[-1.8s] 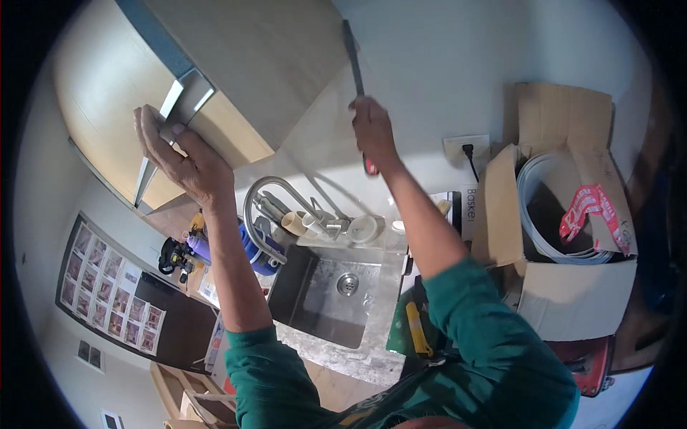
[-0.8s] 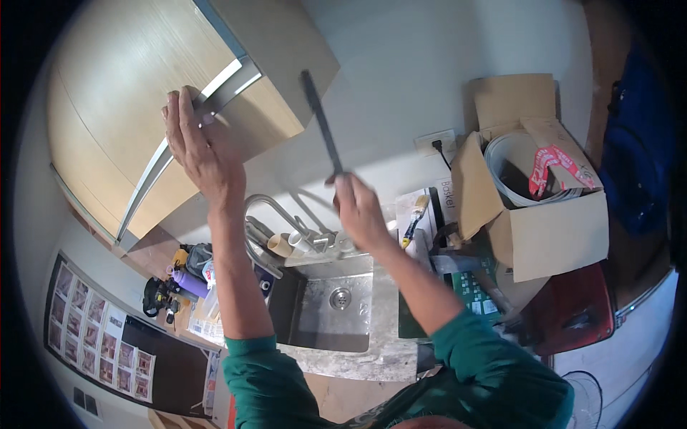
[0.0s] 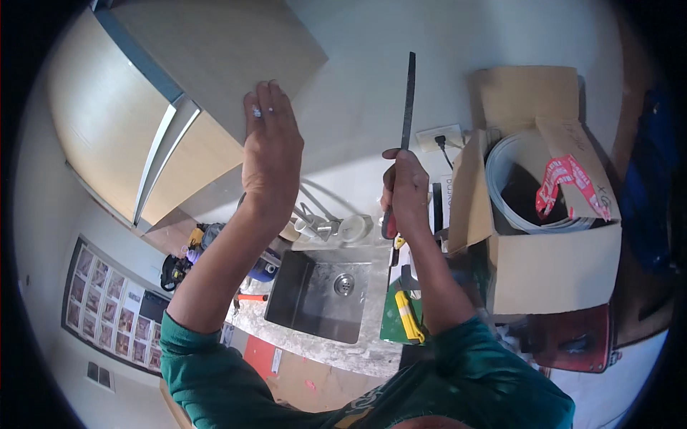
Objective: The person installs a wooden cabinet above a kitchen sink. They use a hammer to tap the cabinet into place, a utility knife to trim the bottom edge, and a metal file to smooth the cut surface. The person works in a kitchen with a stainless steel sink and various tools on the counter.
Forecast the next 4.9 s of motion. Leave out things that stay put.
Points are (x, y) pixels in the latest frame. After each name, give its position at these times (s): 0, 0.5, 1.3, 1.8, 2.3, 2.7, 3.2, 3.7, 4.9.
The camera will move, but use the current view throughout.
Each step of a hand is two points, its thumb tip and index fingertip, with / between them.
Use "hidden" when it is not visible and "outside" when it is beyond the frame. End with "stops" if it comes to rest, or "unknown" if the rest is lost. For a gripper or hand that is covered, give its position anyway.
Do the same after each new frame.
metal file with red and black handle: (406, 137) (378, 159) (347, 160) (292, 179) (278, 129) (279, 122) (291, 118) (291, 152) (289, 165)
left hand: (277, 131)/(277, 93) (288, 175)/(298, 151) (260, 163)/(271, 140) (240, 160)/(203, 113) (238, 165)/(191, 123) (236, 162)/(190, 121) stops
right hand: (403, 151)/(385, 158) (374, 174)/(359, 180) (344, 184)/(332, 184) (294, 199)/(290, 197) (285, 165)/(285, 167) (284, 156)/(284, 155) (283, 160)/(283, 155) (290, 176)/(283, 178) (301, 188)/(299, 187)

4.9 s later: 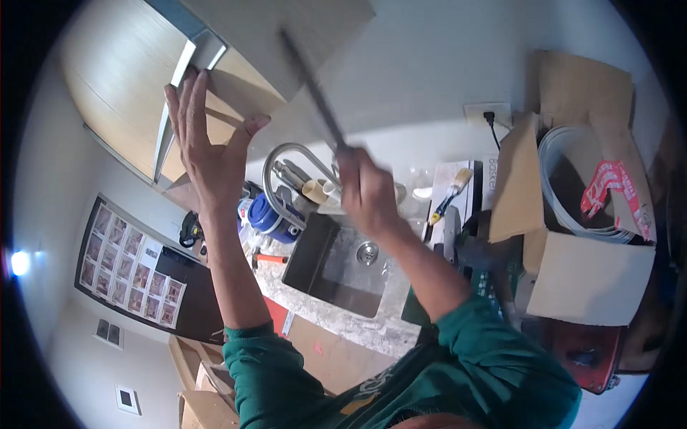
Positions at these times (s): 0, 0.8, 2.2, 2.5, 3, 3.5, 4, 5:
metal file with red and black handle: (330, 121) (321, 143) (390, 120) (345, 128) (329, 106) (336, 73) (355, 31) (330, 118)
left hand: (263, 114)/(211, 70) (262, 112)/(200, 68) (303, 128)/(310, 106) (290, 88)/(306, 59) (296, 93)/(304, 77) (297, 95)/(306, 82) (295, 98)/(307, 82) (289, 97)/(294, 79)
right hand: (342, 148)/(339, 147) (341, 163)/(338, 165) (391, 141)/(375, 148) (351, 150)/(347, 150) (332, 125)/(333, 127) (341, 98)/(341, 98) (353, 61)/(357, 68) (344, 143)/(346, 139)

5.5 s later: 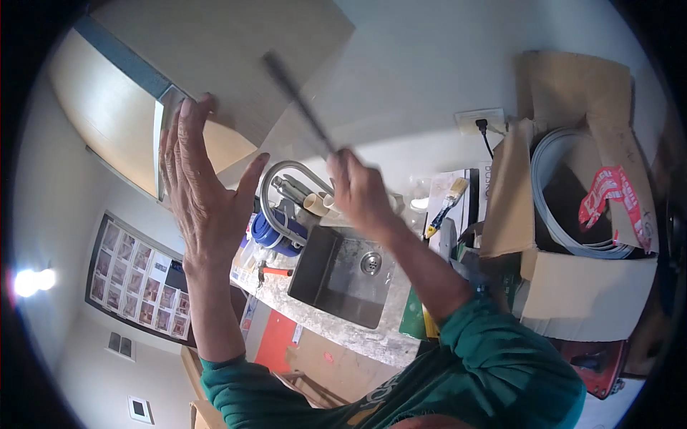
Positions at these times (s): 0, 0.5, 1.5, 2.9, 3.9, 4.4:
metal file with red and black handle: (320, 133) (341, 91) (338, 156) (307, 154) (305, 101) (308, 171)
left hand: (250, 154)/(196, 91) (250, 151)/(199, 87) (323, 252)/(333, 232) (393, 305)/(387, 287) (365, 297)/(358, 285) (361, 295)/(354, 283)
right hand: (334, 163)/(336, 160) (341, 117)/(341, 120) (341, 185)/(336, 189) (313, 176)/(316, 177) (309, 139)/(312, 145) (314, 186)/(322, 189)

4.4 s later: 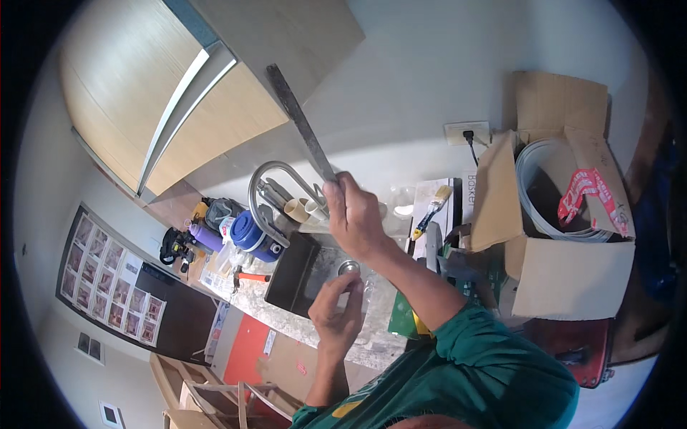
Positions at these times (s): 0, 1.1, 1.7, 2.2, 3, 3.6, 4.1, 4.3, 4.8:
metal file with red and black handle: (320, 158) (318, 142) (390, 113) (407, 122) (337, 83) (357, 49) (355, 56) (355, 84) (371, 57)
left hand: (360, 286)/(354, 273) (273, 166)/(206, 114) (293, 132)/(301, 79) (335, 98)/(344, 74) (295, 109)/(290, 103) (288, 148)/(282, 103) (306, 145)/(272, 114) (304, 142)/(270, 110) (306, 146)/(268, 104)
right hand: (325, 172)/(331, 176) (329, 164)/(333, 169) (384, 128)/(376, 136) (405, 134)/(391, 143) (338, 93)/(331, 103) (350, 66)/(346, 73) (353, 69)/(343, 77) (354, 93)/(343, 100) (362, 64)/(352, 72)

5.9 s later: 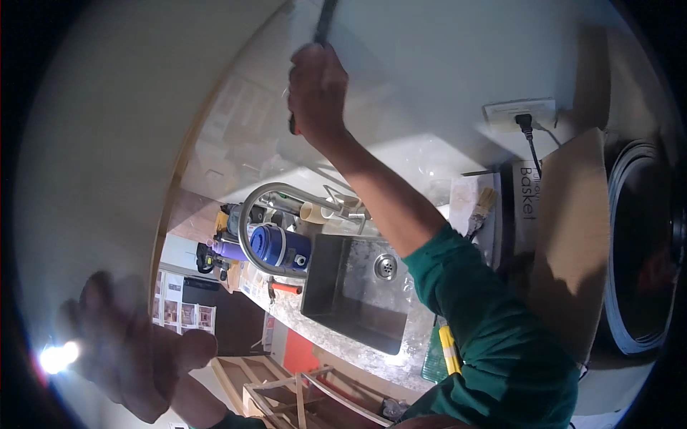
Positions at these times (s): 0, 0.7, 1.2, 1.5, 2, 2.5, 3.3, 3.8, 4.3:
metal file with red and black handle: (322, 30) (310, 48) (311, 21) (317, 68) (330, 49) (315, 88) (426, 36) (508, 50) (486, 85)
left hand: (199, 343)/(122, 330) (214, 322)/(133, 296) (204, 303)/(133, 287) (188, 292)/(142, 296) (161, 265)/(152, 287) (167, 260)/(151, 268) (263, 131)/(247, 69) (315, 43)/(303, 23) (312, 67)/(292, 38)
right hand: (302, 52)/(290, 68) (305, 72)/(309, 80) (307, 52)/(314, 55) (321, 89)/(323, 93) (333, 74)/(338, 84) (332, 97)/(337, 108) (419, 56)/(394, 76) (494, 81)/(453, 103) (470, 128)/(435, 143)

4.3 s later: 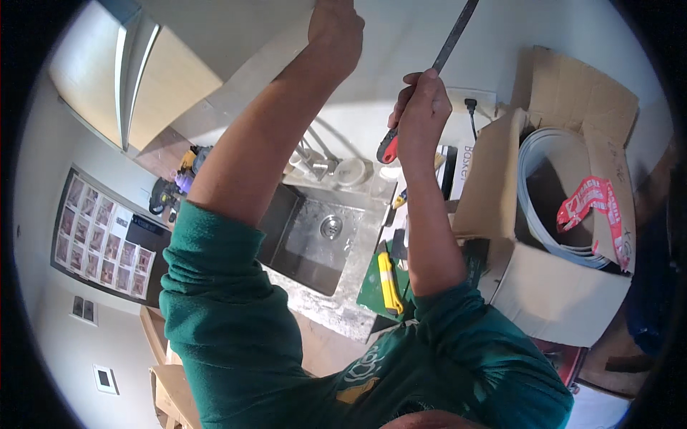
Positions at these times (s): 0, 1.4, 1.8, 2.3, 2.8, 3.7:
metal file with red and black handle: (442, 58) (287, 283) (258, 260) (237, 244) (230, 237) (222, 243)
left hand: (346, 27)/(340, 7) (289, 288)/(292, 285) (260, 274)/(258, 269) (235, 252)/(235, 253) (227, 244)/(226, 242) (221, 245)/(218, 242)
right hand: (427, 76)/(406, 84) (378, 276)/(385, 265) (412, 271)/(422, 260) (393, 271)/(402, 266) (398, 270)/(409, 269) (387, 262)/(396, 261)

